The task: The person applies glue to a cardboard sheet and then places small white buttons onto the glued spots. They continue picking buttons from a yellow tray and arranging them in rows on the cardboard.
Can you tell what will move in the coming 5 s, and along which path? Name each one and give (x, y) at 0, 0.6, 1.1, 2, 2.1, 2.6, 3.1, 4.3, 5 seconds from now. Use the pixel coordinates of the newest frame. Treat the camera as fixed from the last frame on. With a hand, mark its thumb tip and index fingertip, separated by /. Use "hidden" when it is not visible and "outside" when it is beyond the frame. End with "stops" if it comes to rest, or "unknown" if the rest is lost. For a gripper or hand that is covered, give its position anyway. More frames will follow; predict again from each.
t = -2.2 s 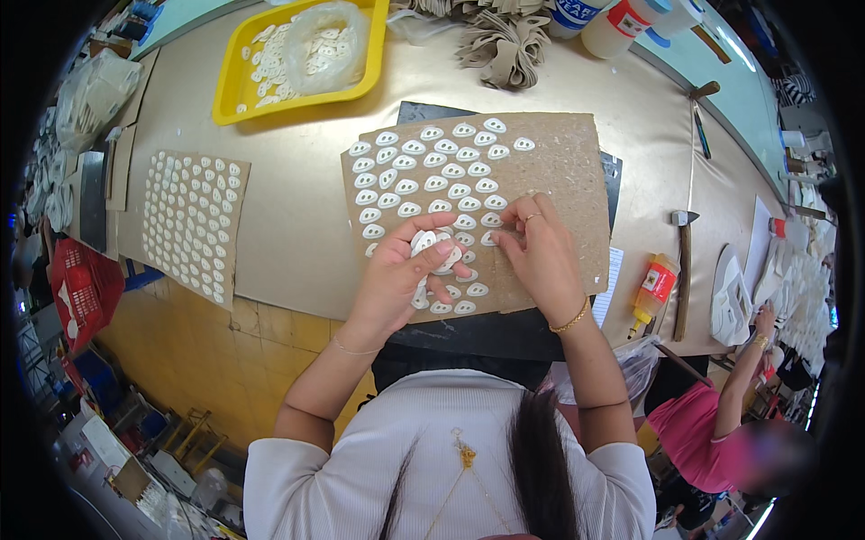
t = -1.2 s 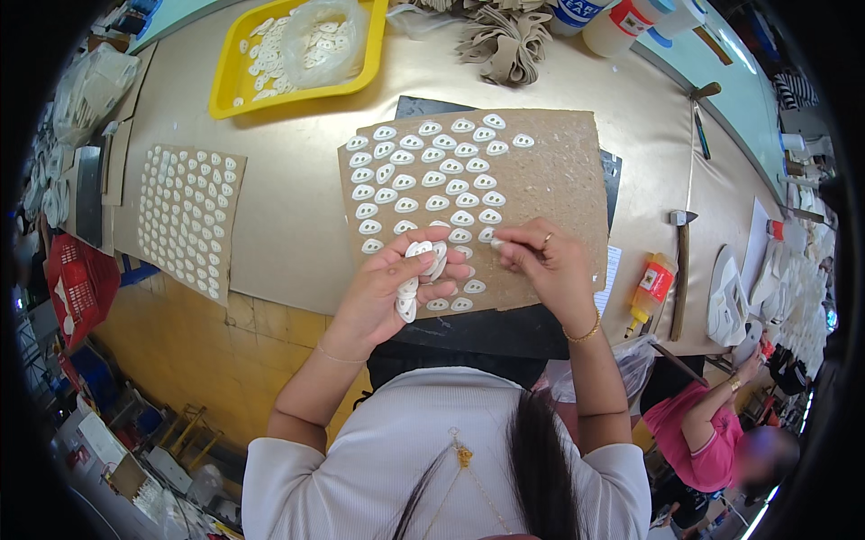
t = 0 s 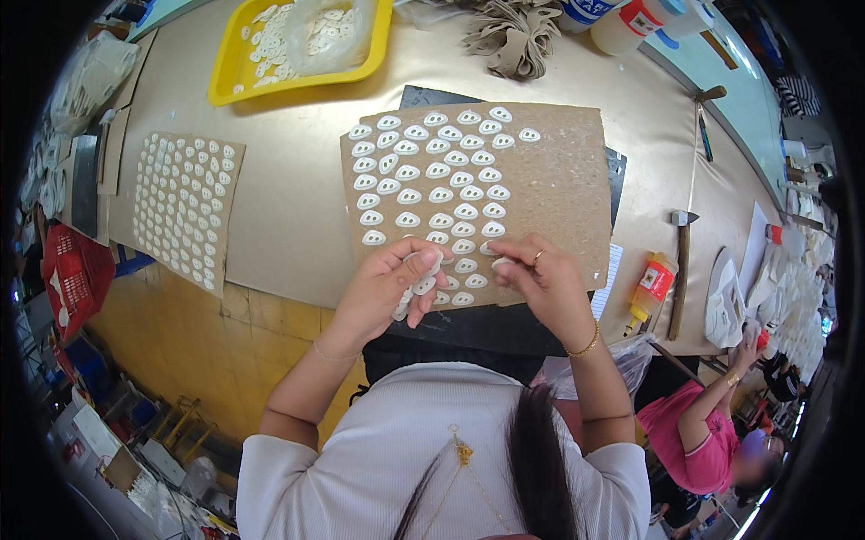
bunch of white buttons: (419, 281) (423, 282) (434, 286) (424, 275) (423, 270) (424, 271) (420, 273) (443, 276) (426, 273)
white two-hole button: hidden (443, 262) (488, 255) (503, 159) stops
white two-hole button: hidden hidden hidden hidden hidden (488, 232) (510, 179) stops
white two-hole button: hidden hidden hidden hidden hidden hidden hidden (553, 168) (522, 118)
left hand: (430, 252)/(448, 258) (435, 254)/(451, 259) (449, 264)/(456, 277) (433, 244)/(452, 234) (436, 245)/(448, 238) (433, 238)/(442, 256) (424, 234)/(450, 233) (452, 248)/(455, 223) (435, 238)/(451, 226)
right hand: (500, 269)/(500, 256) (493, 264)/(504, 255) (497, 253)/(493, 249) (511, 155)/(523, 149) (500, 166)/(513, 156) (487, 230)/(487, 224) (514, 173)/(518, 172) (550, 170)/(555, 175) (526, 119)/(533, 114)

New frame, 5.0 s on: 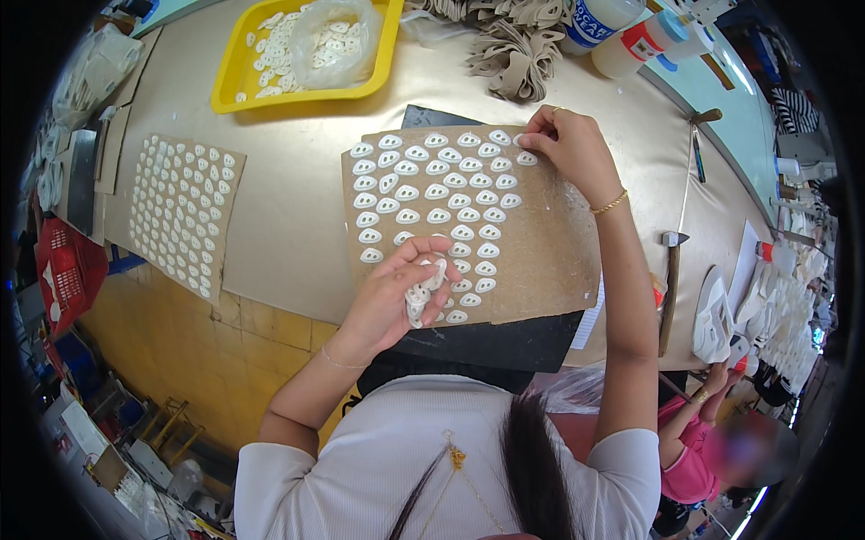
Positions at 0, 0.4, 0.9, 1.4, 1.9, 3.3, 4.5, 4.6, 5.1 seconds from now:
bunch of white buttons: (423, 290) (429, 288) (428, 294) (431, 293) (433, 299) (427, 292) (430, 304) (432, 304) (444, 316)
white two-hole button: hidden (445, 260) (481, 234) (528, 174) stops
white two-hole button: hidden hidden hidden hidden (455, 274) (528, 192) stops
white two-hole button: hidden hidden hidden hidden hidden (444, 269) (513, 219) stops
left hand: (433, 257)/(448, 245) (441, 265)/(440, 263) (436, 256)/(454, 270) (444, 257)/(460, 250) (444, 264)/(441, 278) (430, 251)/(443, 267) (434, 258)/(452, 276) (442, 264)/(446, 281) (456, 269)/(465, 296)
right hand: (525, 141)/(532, 136) (484, 212)/(493, 196) (487, 242)/(485, 243) (533, 174)/(543, 170) (453, 286)/(459, 269) (536, 190)/(545, 185) (522, 221)/(527, 213) (524, 218)/(532, 206) (488, 268)/(498, 263)

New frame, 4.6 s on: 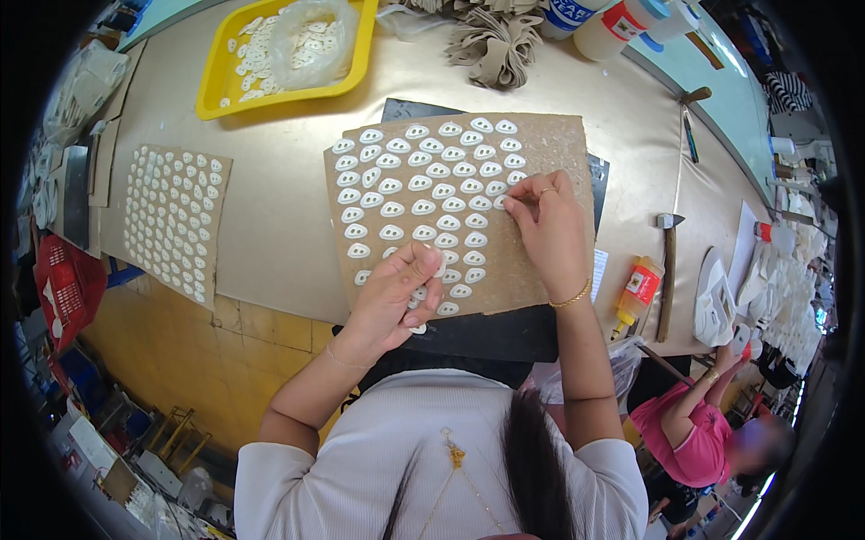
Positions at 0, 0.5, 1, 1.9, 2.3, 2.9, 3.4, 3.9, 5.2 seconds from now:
bunch of white buttons: (420, 292) (433, 304) (429, 299) (411, 283) (364, 266) (384, 271) (394, 278) (423, 284) (415, 292)
white two-hole button: hidden hidden hidden hidden hidden (403, 251) (419, 252) (449, 268) (499, 233)
left hand: (428, 251)/(433, 268) (442, 255)/(453, 282) (431, 261)/(449, 271) (415, 261)/(425, 234) (364, 241)/(369, 220) (388, 248)/(395, 239) (401, 251)/(410, 240) (430, 258)/(430, 249) (424, 289)/(430, 209)
right hand: (511, 202)/(519, 189) (475, 252)/(485, 247) (536, 196)/(534, 181) (537, 184)/(542, 181) (443, 253)/(447, 237) (509, 225)/(512, 216) (502, 218)/(510, 218) (463, 262)/(473, 253) (505, 232)/(516, 222)

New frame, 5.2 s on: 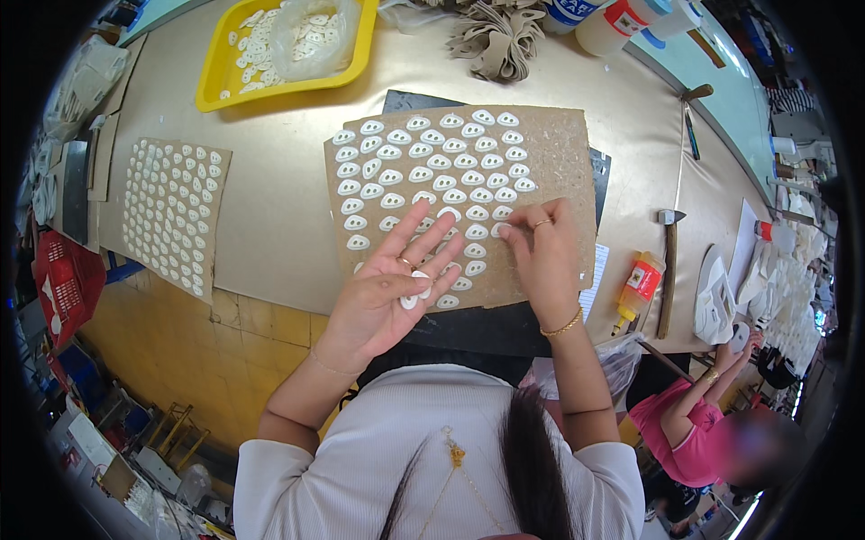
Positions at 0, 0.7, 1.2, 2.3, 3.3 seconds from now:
white two-hole button: hidden (421, 294) (413, 291) (522, 243) (523, 220)
left hand: (425, 286)/(431, 205) (423, 254)/(441, 208) (410, 247)/(441, 211) (246, 50)/(237, 30) (259, 27)/(248, 33)
right hand: (507, 230)/(517, 220) (518, 225)/(511, 219) (528, 202)/(535, 196) (526, 248)/(526, 237) (528, 219)/(542, 208)

